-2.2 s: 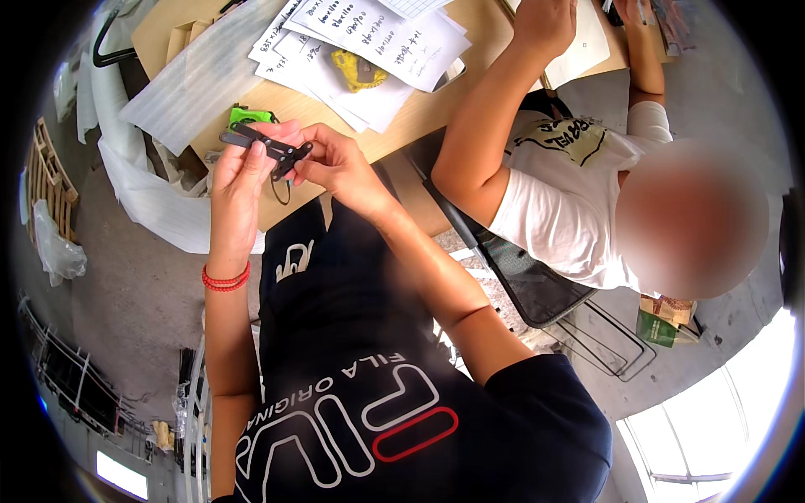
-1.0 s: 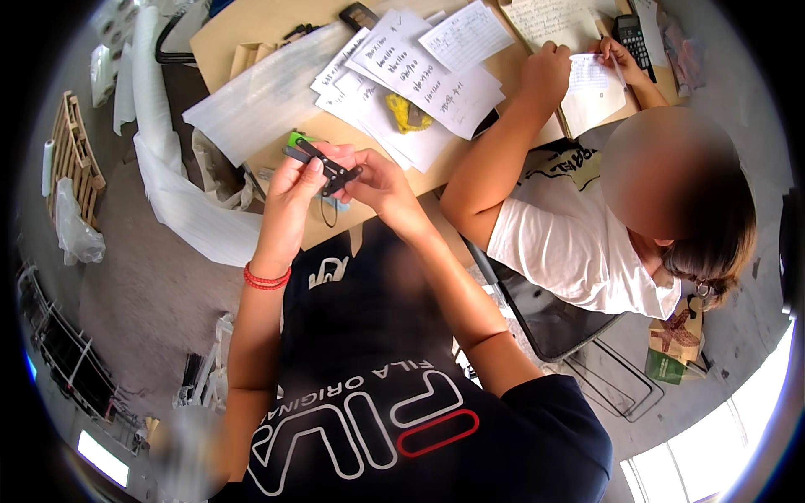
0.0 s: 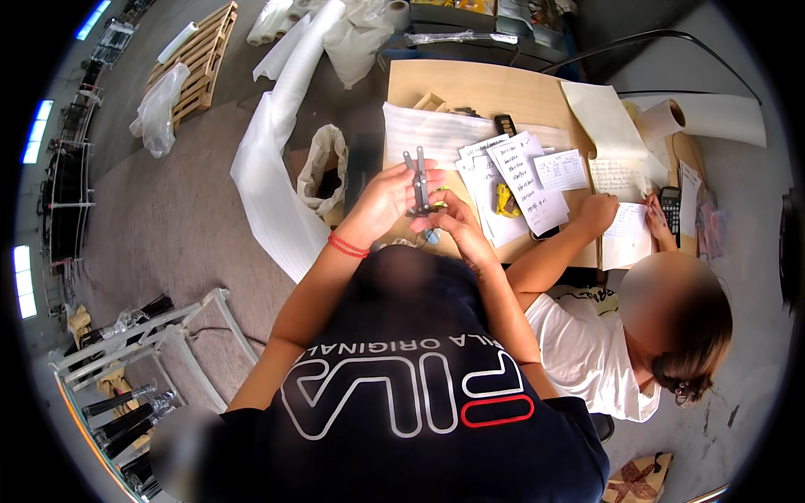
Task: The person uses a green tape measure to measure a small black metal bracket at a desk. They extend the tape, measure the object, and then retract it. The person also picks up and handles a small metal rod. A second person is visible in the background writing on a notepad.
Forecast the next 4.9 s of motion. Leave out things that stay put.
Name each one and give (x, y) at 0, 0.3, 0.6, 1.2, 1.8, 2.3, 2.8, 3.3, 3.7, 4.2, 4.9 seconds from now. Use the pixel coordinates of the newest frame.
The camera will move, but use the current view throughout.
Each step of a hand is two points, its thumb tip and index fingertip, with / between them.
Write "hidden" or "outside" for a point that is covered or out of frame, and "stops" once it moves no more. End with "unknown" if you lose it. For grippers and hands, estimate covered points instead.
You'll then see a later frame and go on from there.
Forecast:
small black hinged metal bracket: (420, 187) (426, 181) (426, 179) (423, 181) (431, 182) (435, 183) (432, 183) (429, 190) (456, 194) (462, 190) (451, 188)
left hand: (412, 167)/(433, 165) (419, 161)/(438, 158) (418, 163)/(435, 161) (419, 161)/(433, 157) (430, 164)/(443, 165) (431, 168)/(441, 171) (429, 166)/(441, 170) (426, 171)/(436, 171) (453, 177)/(462, 178) (463, 174)/(472, 177) (458, 169)/(467, 173)
right hand: (434, 216)/(426, 206) (437, 209)/(431, 199) (436, 198)/(431, 194) (429, 203)/(422, 195) (444, 190)/(429, 185) (460, 181)/(432, 182) (459, 182)/(433, 181) (460, 189)/(442, 186) (502, 199)/(483, 193) (493, 199)/(470, 197) (472, 195)/(455, 192)

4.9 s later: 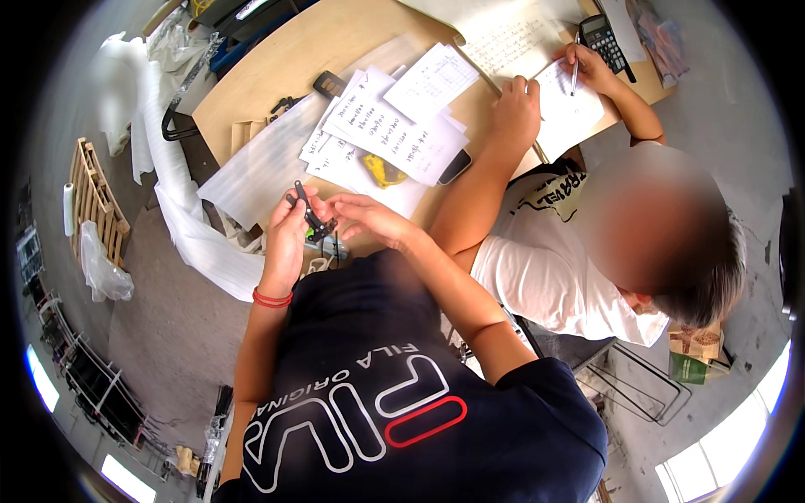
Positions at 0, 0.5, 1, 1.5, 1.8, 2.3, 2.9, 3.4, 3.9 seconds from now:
small black hinged metal bracket: (312, 218) (304, 221) (292, 234) (295, 231) (298, 229) (314, 227) (319, 222) (313, 228) (307, 221)
left hand: (301, 200)/(314, 191) (287, 206)/(298, 196) (279, 216)/(290, 207) (282, 216)/(285, 201) (287, 223)/(289, 204) (310, 231)/(316, 217) (321, 230)/(322, 216) (309, 222)/(316, 219) (303, 223)/(309, 221)
right hand: (338, 204)/(323, 209) (321, 208)/(299, 221) (320, 221)/(296, 231) (319, 240)/(297, 226) (315, 244)/(297, 229) (319, 236)/(315, 239) (325, 230)/(319, 226) (331, 225)/(321, 223) (375, 190)/(355, 200)

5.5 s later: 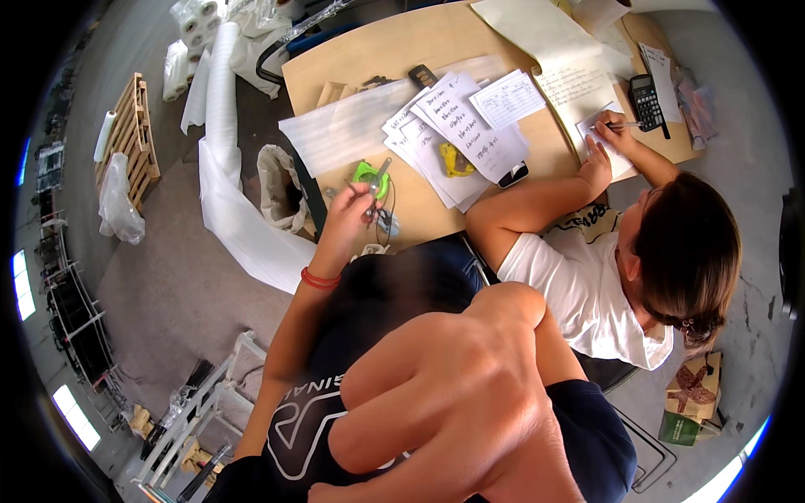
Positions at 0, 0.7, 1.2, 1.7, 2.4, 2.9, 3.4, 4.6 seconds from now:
small black hinged metal bracket: (375, 191) (380, 206) (398, 195) (393, 199) (391, 197) (386, 200) stops
left hand: (368, 195)/(375, 191) (372, 207)/(378, 201) (387, 189)/(397, 190) (379, 178)/(386, 178) (371, 177)/(379, 176) (370, 186)/(376, 179) (370, 188)/(374, 173) (367, 187)/(372, 185)
right hand: (379, 404)/(347, 378) (393, 201)/(388, 190) (406, 180)/(395, 179) (406, 183)/(397, 178) (395, 188)/(383, 185) (395, 194)/(380, 188) stops

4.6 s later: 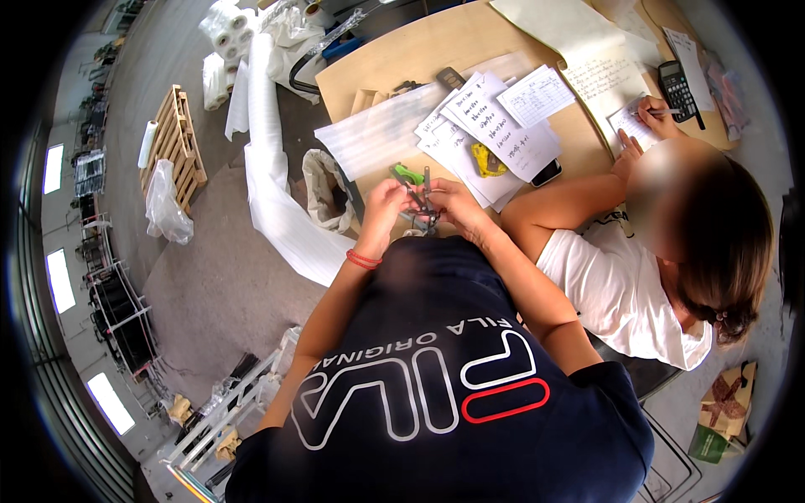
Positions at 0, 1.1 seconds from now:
left hand: (403, 187)/(409, 186) (418, 199)/(423, 193)

